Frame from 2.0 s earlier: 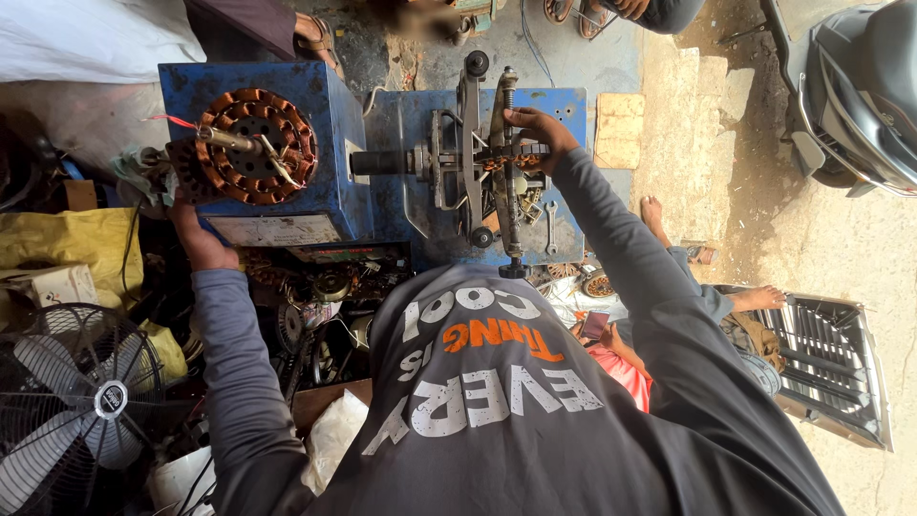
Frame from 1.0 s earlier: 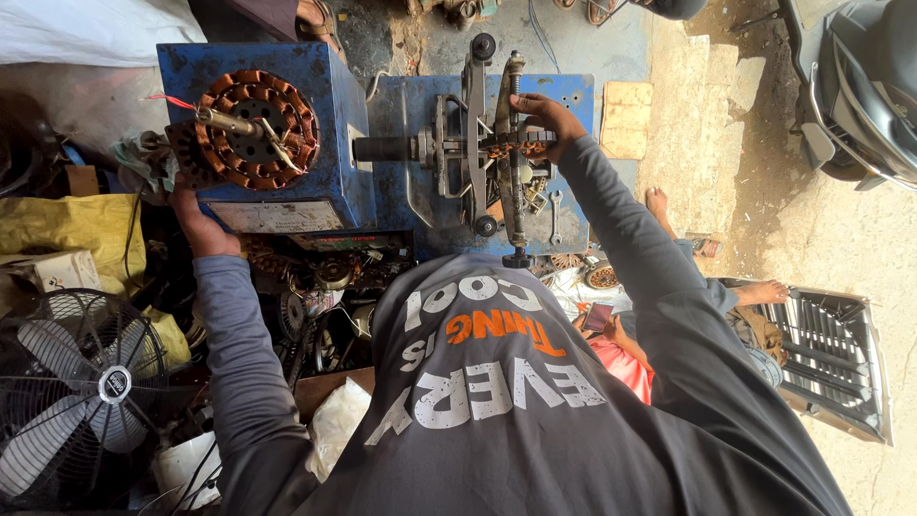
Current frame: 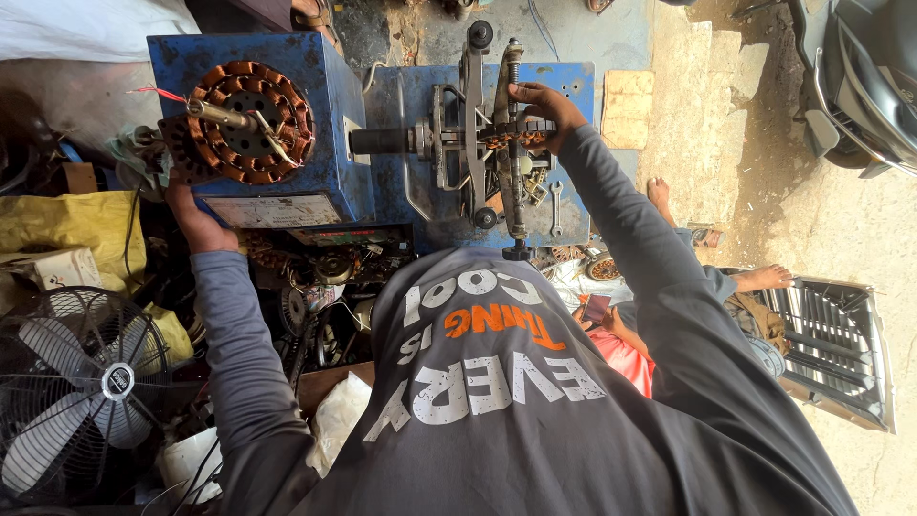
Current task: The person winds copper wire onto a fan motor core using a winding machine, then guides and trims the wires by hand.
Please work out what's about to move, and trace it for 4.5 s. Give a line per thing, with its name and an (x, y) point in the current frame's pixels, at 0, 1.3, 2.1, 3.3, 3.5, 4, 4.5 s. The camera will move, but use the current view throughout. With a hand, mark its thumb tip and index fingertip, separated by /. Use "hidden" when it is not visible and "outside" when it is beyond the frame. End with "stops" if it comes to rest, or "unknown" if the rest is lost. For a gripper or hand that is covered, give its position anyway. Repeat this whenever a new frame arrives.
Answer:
partly wound fan motor core: (519, 133) (518, 134) (516, 131) (520, 133) (518, 130) (537, 127) (540, 130)
left hand: (174, 176)/(188, 155) (175, 179)/(180, 158) (177, 181)/(184, 152) (163, 199)/(154, 182) (244, 253)/(211, 240) (509, 93)/(514, 79) (497, 104)/(494, 112)
right hand: (514, 86)/(514, 87) (514, 85)/(511, 89) (515, 84)/(510, 87) (527, 131)/(549, 111) (488, 160)/(512, 129) (538, 141)/(570, 107) (569, 129)/(571, 112)

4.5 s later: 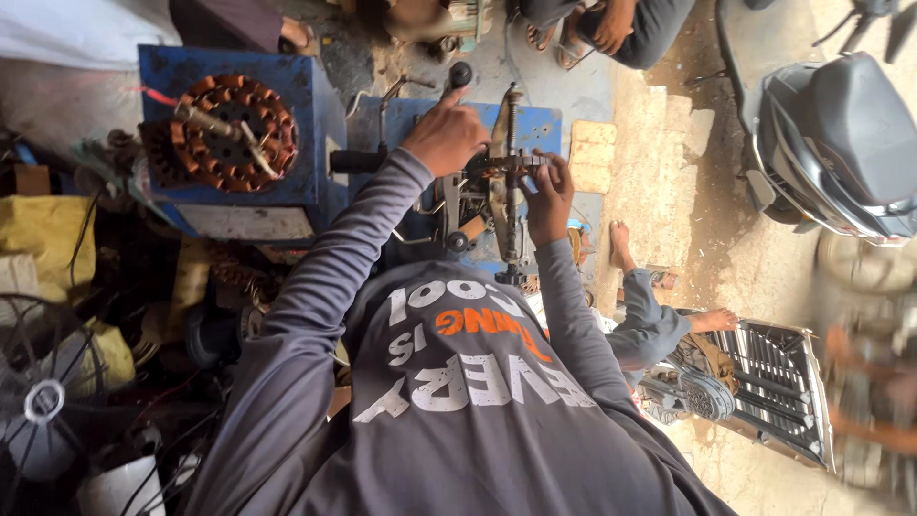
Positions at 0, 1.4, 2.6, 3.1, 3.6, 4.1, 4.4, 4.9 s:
partly wound fan motor core: (516, 166) (515, 170) (510, 168) (513, 170) (488, 171) (482, 169) (487, 168) (494, 167)
left hand: (478, 141)/(475, 147) (503, 150)/(505, 151) (493, 118)/(501, 125) (487, 109)/(495, 119) (489, 114)/(506, 113) (489, 122)/(502, 123) (491, 111)/(508, 109) (40, 208)/(29, 187)
right hand: (542, 167)/(545, 153) (529, 174)/(533, 157) (526, 175)/(530, 162) (520, 183)/(531, 173) (513, 165)/(498, 160) (502, 171)/(488, 165) (505, 155)/(486, 149) (525, 114)/(497, 131)

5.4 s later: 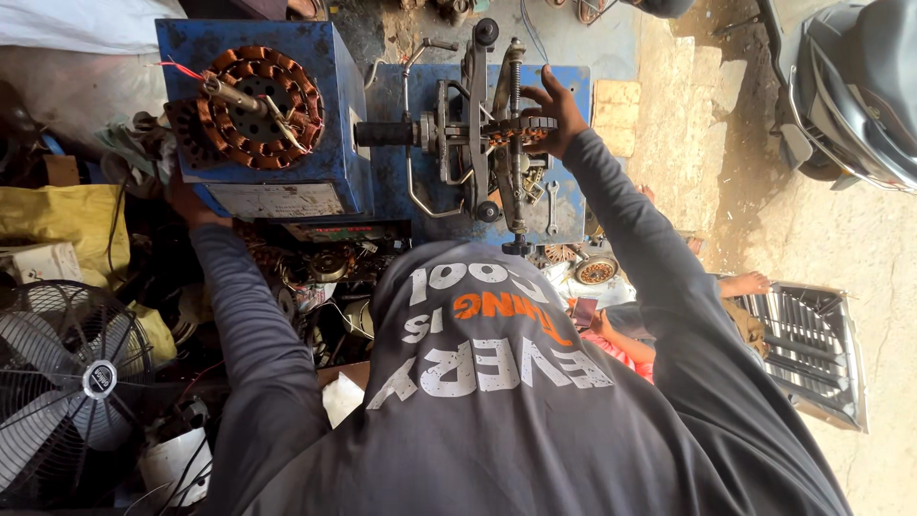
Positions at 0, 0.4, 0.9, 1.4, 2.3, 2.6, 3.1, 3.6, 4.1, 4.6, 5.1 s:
left hand: (162, 162)/(182, 137) (167, 155)/(174, 130) (177, 207)/(169, 213) (366, 231)/(389, 240) (388, 239)/(390, 232) (266, 243)/(262, 234) (161, 167)/(168, 148) (159, 158)/(178, 132) (163, 156)/(177, 133) (159, 163)/(173, 137) (171, 159)/(186, 144)

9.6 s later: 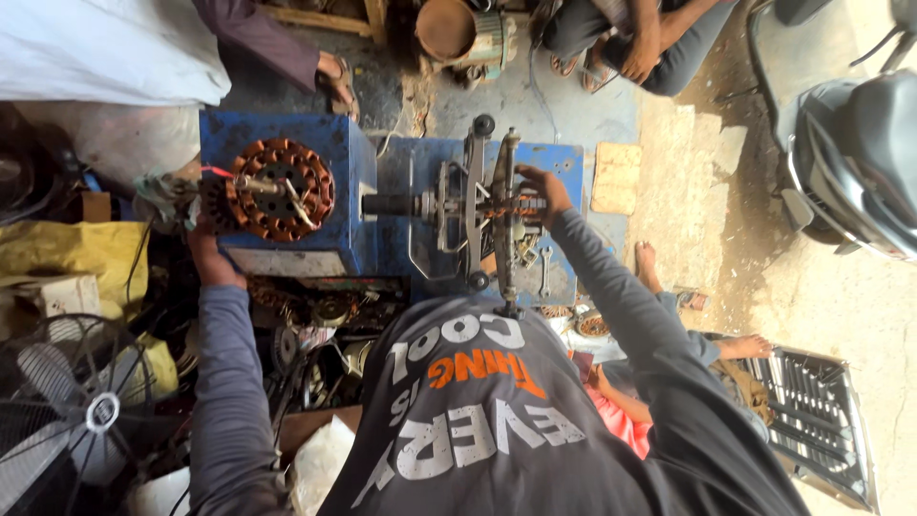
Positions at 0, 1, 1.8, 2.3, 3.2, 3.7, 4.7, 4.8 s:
left hand: (203, 217)/(213, 199) (213, 208)/(223, 193) (212, 213)/(221, 195) (210, 212)/(225, 200) (209, 214)/(229, 211) (210, 212)/(229, 203) stops

